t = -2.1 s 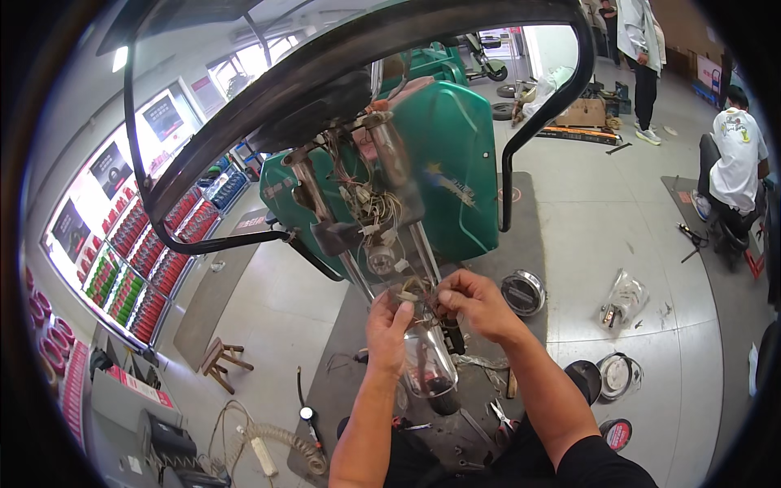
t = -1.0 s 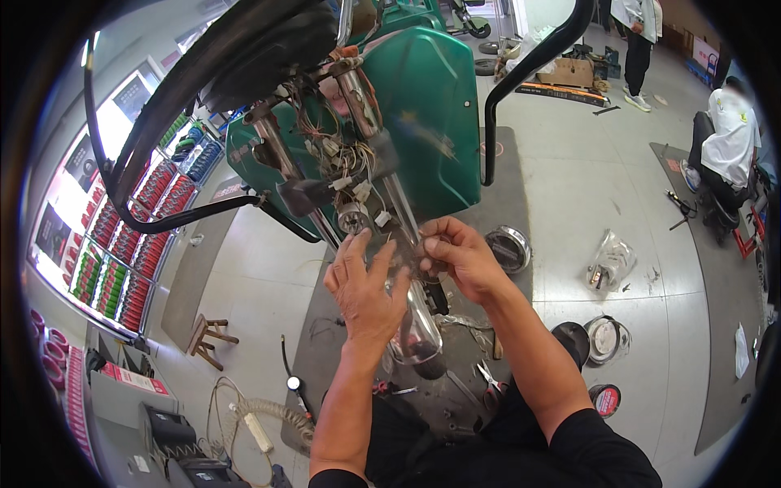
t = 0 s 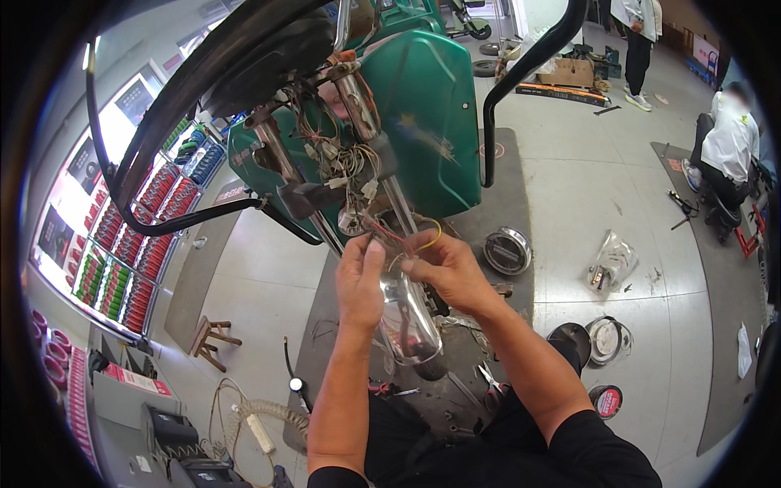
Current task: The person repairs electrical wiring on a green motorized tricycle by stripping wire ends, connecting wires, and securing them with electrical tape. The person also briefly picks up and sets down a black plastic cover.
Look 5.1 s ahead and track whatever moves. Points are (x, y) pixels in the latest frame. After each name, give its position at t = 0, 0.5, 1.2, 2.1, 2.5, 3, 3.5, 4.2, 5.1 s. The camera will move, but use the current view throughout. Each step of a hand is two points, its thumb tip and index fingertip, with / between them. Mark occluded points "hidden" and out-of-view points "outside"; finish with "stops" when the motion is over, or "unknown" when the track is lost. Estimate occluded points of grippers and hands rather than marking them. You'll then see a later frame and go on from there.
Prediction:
red and yellow wire bundle: (406, 238) (412, 236) (401, 249) (472, 228) (488, 205) (482, 195) (485, 198) (483, 195) (420, 234)
left hand: (373, 243)/(382, 237) (339, 245)/(331, 244) (392, 273)/(383, 272) (341, 232)/(333, 225) (358, 209)/(355, 206) (319, 198)/(318, 199) (309, 142)/(315, 151) (300, 183)/(312, 200) (245, 284)/(243, 276)
right hand: (404, 271)/(403, 247) (421, 260)/(415, 245) (413, 279)/(410, 257) (489, 215)/(459, 199) (508, 205)/(476, 187) (508, 199)/(488, 188) (510, 197)/(491, 187) (510, 197)/(493, 191) (578, 213)/(576, 214)

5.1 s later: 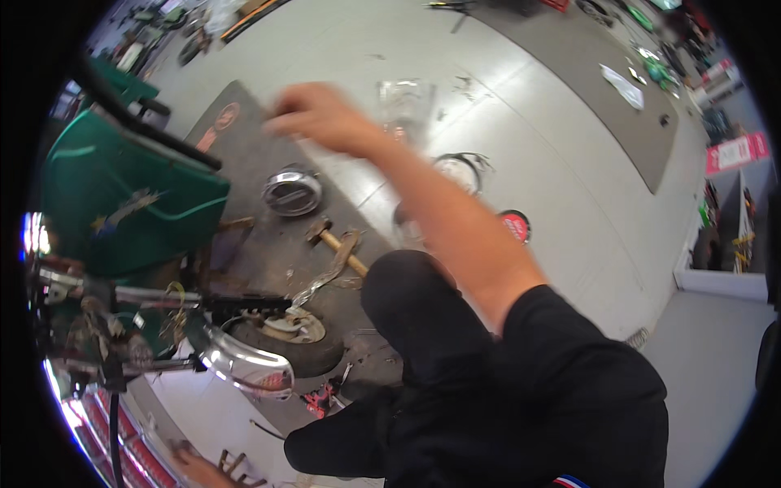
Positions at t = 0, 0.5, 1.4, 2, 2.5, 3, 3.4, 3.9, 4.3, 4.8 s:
black plastic headlight housing: (293, 193) (293, 193) (282, 193) (259, 263) (274, 459) outside (341, 462) (377, 452) (396, 436) (400, 426)
left hand: (175, 449)/(170, 443) (305, 476)/(298, 481) (253, 184)/(262, 193) (215, 359)/(188, 284) outside/(252, 469) outside outside/(346, 475) (391, 477)/(383, 464) (409, 461)/(404, 447) (419, 448)/(423, 431)
right hand: (267, 131)/(276, 128) (379, 204)/(387, 200) (297, 191)/(307, 171) (348, 310)/(309, 215) (335, 486)/(248, 469) outside (275, 426)/(255, 406) (265, 421)/(249, 392) (256, 420)/(241, 397) (252, 401)/(249, 392)

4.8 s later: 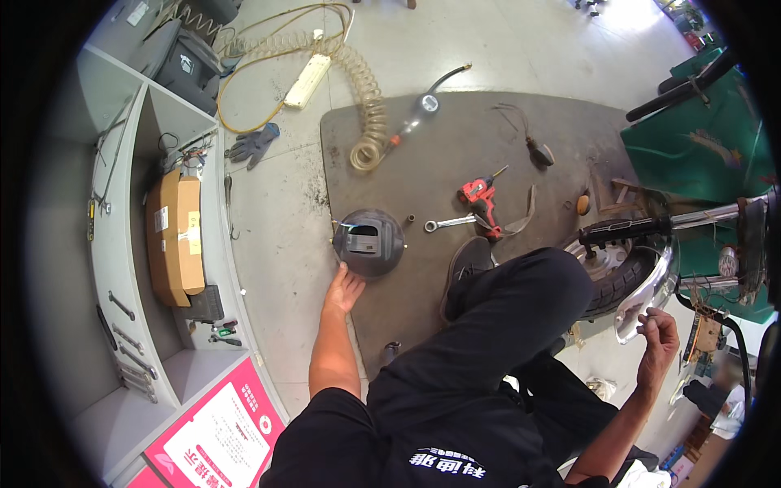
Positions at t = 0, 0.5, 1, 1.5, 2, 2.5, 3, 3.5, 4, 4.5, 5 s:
black plastic headlight housing: (369, 243) (383, 235) hidden hidden hidden hidden hidden hidden hidden hidden hidden
wiring harness with white connectors: (757, 269) (757, 269) (757, 269) (757, 269) (757, 269) (753, 280) (754, 280) (757, 282) (755, 296) (754, 291) (752, 286)
left hand: (342, 264)/(349, 267) (331, 213)/(334, 214) (686, 275)/(687, 256) (721, 289)/(721, 274) (718, 304)/(712, 297) (752, 293)/(759, 281) (769, 262)/(766, 252) (768, 270)/(768, 260) (738, 320)/(754, 311) (736, 303)/(750, 296) (738, 305)/(738, 286)
right hand: (652, 322)/(651, 315) (671, 340)/(668, 343) (671, 355)/(667, 351) (656, 355)/(659, 350) (716, 337)/(714, 333) (737, 292)/(734, 289) (744, 316)/(747, 300) (741, 314)/(743, 305) (741, 320)/(743, 309) (740, 323)/(742, 316) (732, 318)/(735, 313)

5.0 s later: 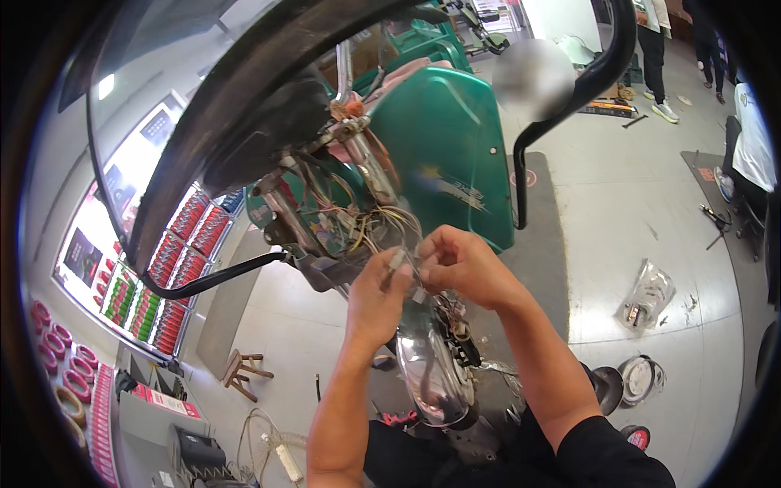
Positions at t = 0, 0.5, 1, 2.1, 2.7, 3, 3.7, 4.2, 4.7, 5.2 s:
wiring harness with white connectors: (387, 234) (375, 236) (378, 233) (366, 236) (340, 235) (344, 235) (337, 246) (351, 251) (318, 256) (313, 256)
blue wire with small gray relay: hidden hidden hidden hidden hidden hidden (361, 197) (408, 150) (397, 224) (370, 256)
left hand: (408, 268)/(401, 253) (399, 270)/(395, 259) (332, 251)/(332, 246) (324, 215)/(321, 204) (330, 221)/(327, 206) (331, 224)/(327, 198) (326, 237)/(316, 199) (328, 233)/(319, 203) (365, 288)/(394, 283) (343, 323)/(338, 296)
right hand: (426, 274)/(427, 258) (413, 253)/(423, 224) (435, 225)/(426, 213) (429, 232)/(434, 217) (356, 220)/(353, 193) (365, 204)/(358, 190) (335, 196)/(337, 191) (356, 109)/(356, 121) (350, 195)/(345, 182) (341, 240)/(341, 225)

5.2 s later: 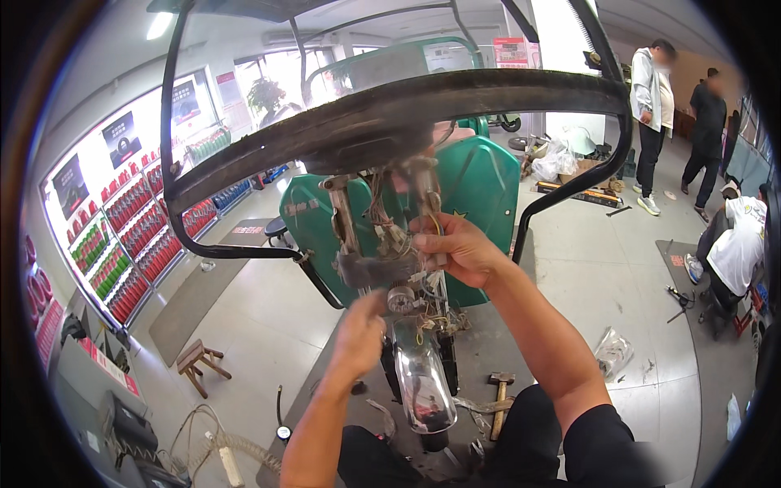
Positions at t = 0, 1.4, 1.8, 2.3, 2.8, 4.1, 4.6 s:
wiring harness with white connectors: (398, 244) (414, 250) stops
blue wire with small gray relay: (433, 257) (375, 303) (376, 316) (393, 319) (404, 312) (369, 319) (330, 285)
left hand: (381, 313)/(377, 292) (364, 299)/(376, 296) (368, 305)/(377, 309) (385, 309)/(396, 313) (393, 310)/(405, 309) (358, 304)/(365, 308) (332, 277)/(332, 282)
right hand: (418, 240)/(414, 231) (430, 266)/(423, 249) (442, 291)/(440, 291) (456, 312)/(447, 318) (435, 335)/(430, 340) (405, 362)/(408, 351) (454, 293)/(459, 276)

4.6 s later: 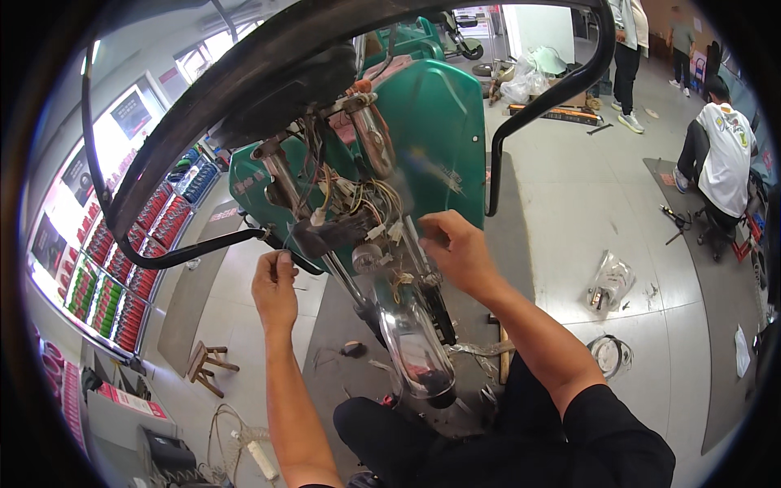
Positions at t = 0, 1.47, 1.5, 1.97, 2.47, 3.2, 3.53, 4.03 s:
blue wire with small gray relay: (286, 262) (314, 244) (315, 244) (357, 250) hidden hidden hidden hidden
left hand: (285, 253)/(288, 258) (316, 251)/(318, 254) (316, 250)/(318, 253) (357, 262)/(355, 259) (316, 233)/(317, 226) (335, 196)/(318, 186) (329, 193)/(321, 187) (324, 188)/(320, 184)
right hand: (422, 244)/(424, 223) (387, 211)/(390, 200) (389, 204)/(392, 197) (386, 191)/(386, 179) (401, 184)/(399, 176) (405, 195)/(404, 189) stops

